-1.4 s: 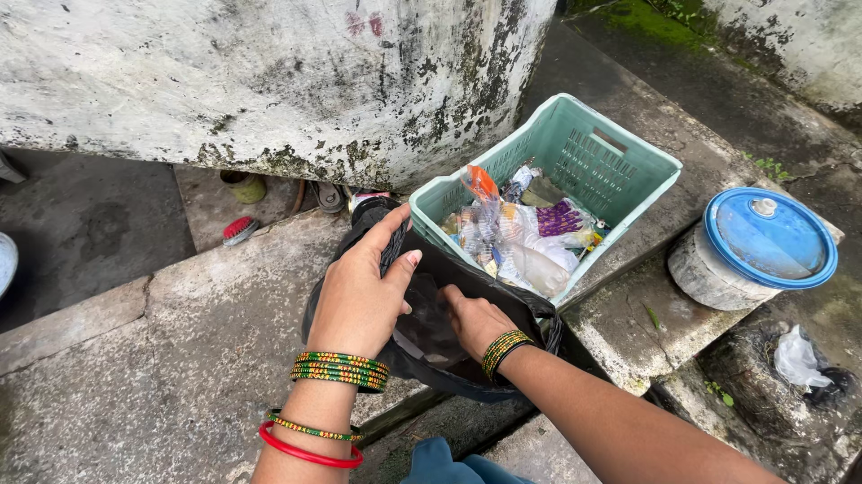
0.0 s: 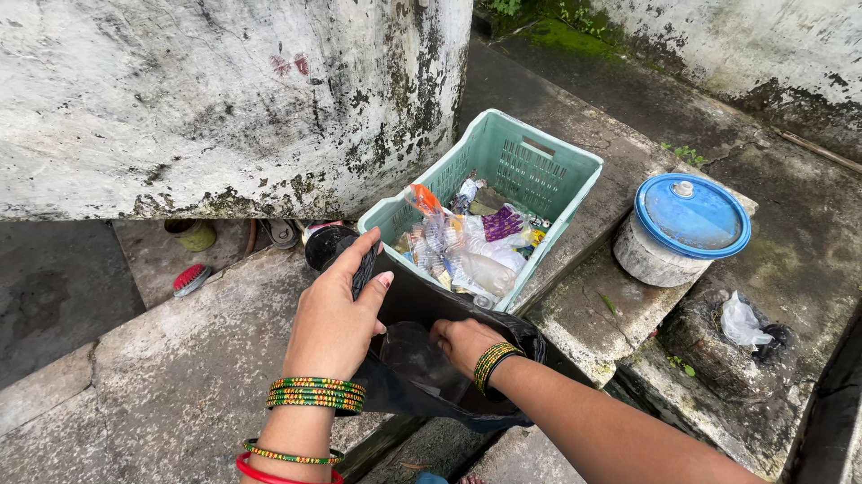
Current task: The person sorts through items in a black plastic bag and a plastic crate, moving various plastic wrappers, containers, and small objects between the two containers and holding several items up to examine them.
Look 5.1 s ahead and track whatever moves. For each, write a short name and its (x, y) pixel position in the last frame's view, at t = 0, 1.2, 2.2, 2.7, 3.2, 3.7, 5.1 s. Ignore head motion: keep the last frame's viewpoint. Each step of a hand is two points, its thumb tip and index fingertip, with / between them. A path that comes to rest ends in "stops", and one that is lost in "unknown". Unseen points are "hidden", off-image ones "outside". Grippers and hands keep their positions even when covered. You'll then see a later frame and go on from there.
black plastic bag: (424, 347) (423, 334) (418, 340) (418, 346) (411, 338) (414, 341) (406, 296)
clear plastic bag with white label: (415, 356) (408, 358) (411, 361) (411, 358) (408, 345) (416, 348) (548, 192)
left hand: (392, 274)/(377, 230) (393, 277)/(376, 236) (387, 284)/(370, 245) (384, 282)/(366, 241) (378, 283)/(364, 238) (381, 282)/(366, 239) (350, 269)/(333, 234)
right hand: (441, 341)/(435, 339) (439, 344)/(428, 338) (444, 341)/(427, 334) (448, 337)/(432, 333) (453, 333)/(435, 326) (459, 335)/(448, 330) (584, 240)/(589, 234)

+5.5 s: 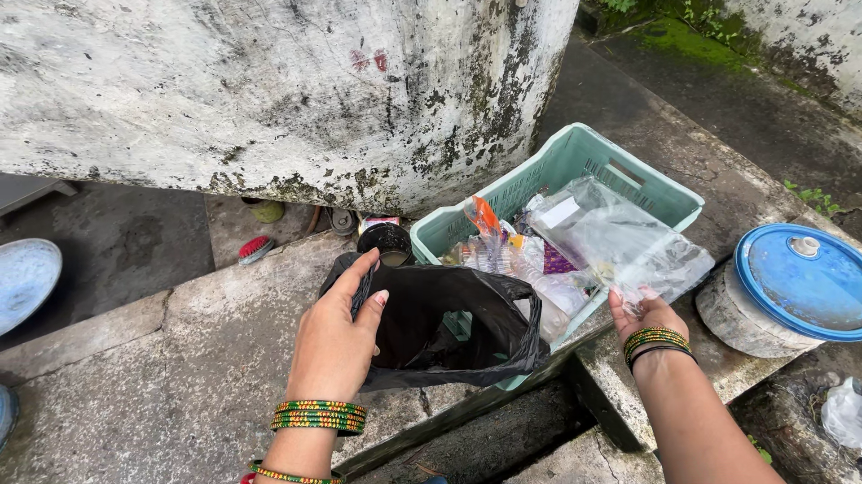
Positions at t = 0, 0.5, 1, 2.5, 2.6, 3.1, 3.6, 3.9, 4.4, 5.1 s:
black plastic bag: (444, 327) (447, 337) (451, 342) (452, 328) (452, 330) (454, 336) (443, 337) (441, 330) (438, 333) (435, 341)
clear plastic bag with white label: (620, 242) (595, 256) (576, 265) (572, 263) (572, 264) (563, 255) stops
translucent plastic container: (550, 317) (550, 317) (550, 317) (550, 317) (550, 317) (550, 317) (550, 317) (550, 317) (550, 317) (526, 273)
left hand: (388, 291)/(374, 252) (392, 285)/(377, 246) (391, 282)/(373, 243) (394, 280)/(375, 244) (394, 280)/(375, 242) (389, 283)/(373, 242) (380, 286)/(365, 245) stops
right hand: (647, 293)/(641, 291) (613, 300)/(611, 300) (595, 311)/(597, 307) (584, 300)/(585, 305) (585, 299)/(585, 305) (573, 271)/(592, 245) (551, 291)/(553, 263) (548, 289)/(553, 266) (546, 270)/(544, 263) (528, 292)/(538, 293)

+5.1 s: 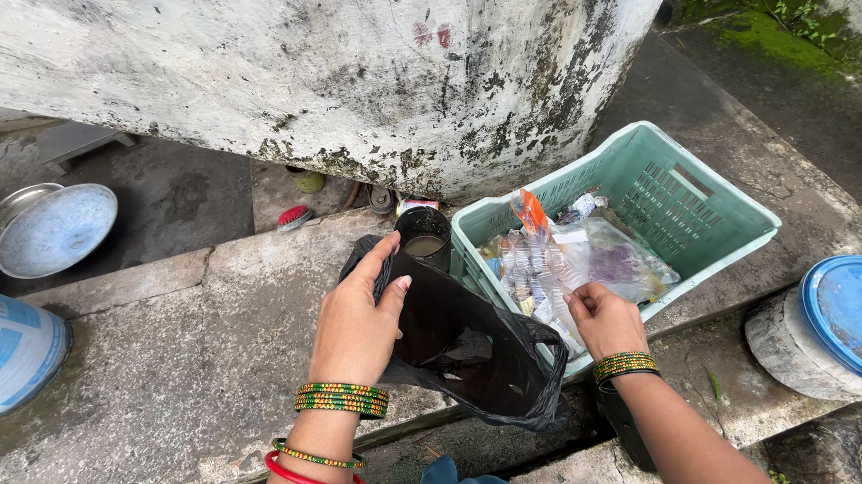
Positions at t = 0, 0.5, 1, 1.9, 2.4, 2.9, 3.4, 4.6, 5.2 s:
black plastic bag: (465, 343) (465, 351) (457, 357) (466, 358) (464, 359) (463, 360) (457, 353) (456, 350) (450, 356)
right hand: (565, 299)/(576, 301) (541, 296)/(561, 295) (545, 300)/(561, 302) (555, 334)/(567, 332) (550, 323)/(568, 328) (550, 318)/(574, 324) (565, 300)/(575, 303) (548, 302)/(558, 301) (534, 310)/(553, 298)

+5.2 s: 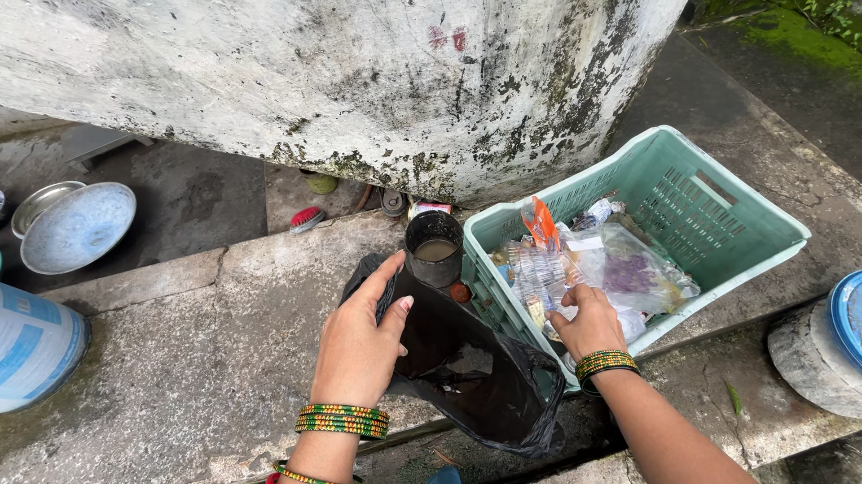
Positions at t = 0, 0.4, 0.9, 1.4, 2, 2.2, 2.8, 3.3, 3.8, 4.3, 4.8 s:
black plastic bag: (465, 366) (465, 364) (465, 366) (473, 369) (478, 371) (480, 373) (469, 371) (458, 367) (439, 410) (420, 379) (424, 378)
translucent plastic container: (572, 282) (572, 281) (576, 282) (579, 288) (585, 296) (585, 305) (587, 332) stops
left hand: (416, 297)/(400, 253) (415, 297)/(400, 251) (414, 299)/(400, 251) (420, 299)/(405, 250) (426, 299)/(411, 250) (428, 302)/(412, 252) (418, 299)/(402, 251) (422, 289)/(395, 260) (430, 302)/(412, 279) (372, 322)/(355, 279) (375, 318)/(358, 274)
right hand: (550, 316)/(569, 304) (551, 309)/(575, 301) (575, 306)/(576, 299) (575, 310)/(582, 295) (575, 314)/(588, 312) (566, 317)/(583, 323) (542, 386)/(545, 354) (507, 319)/(497, 304) (416, 333)/(412, 317) (475, 325)/(465, 315) (481, 331)/(473, 321)

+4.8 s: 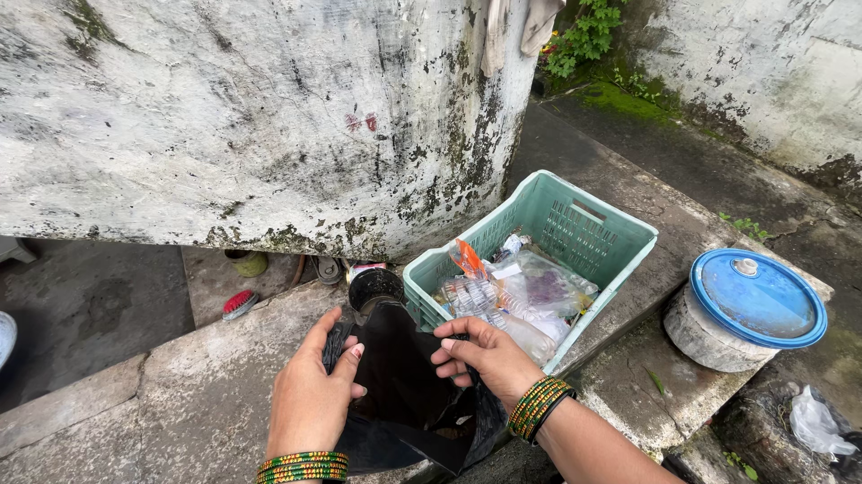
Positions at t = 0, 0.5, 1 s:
left hand: (361, 343)/(335, 311) (361, 344)/(333, 311) (354, 344)/(310, 310)
right hand: (449, 341)/(440, 336) (453, 348)/(442, 343) (477, 346)/(469, 336)

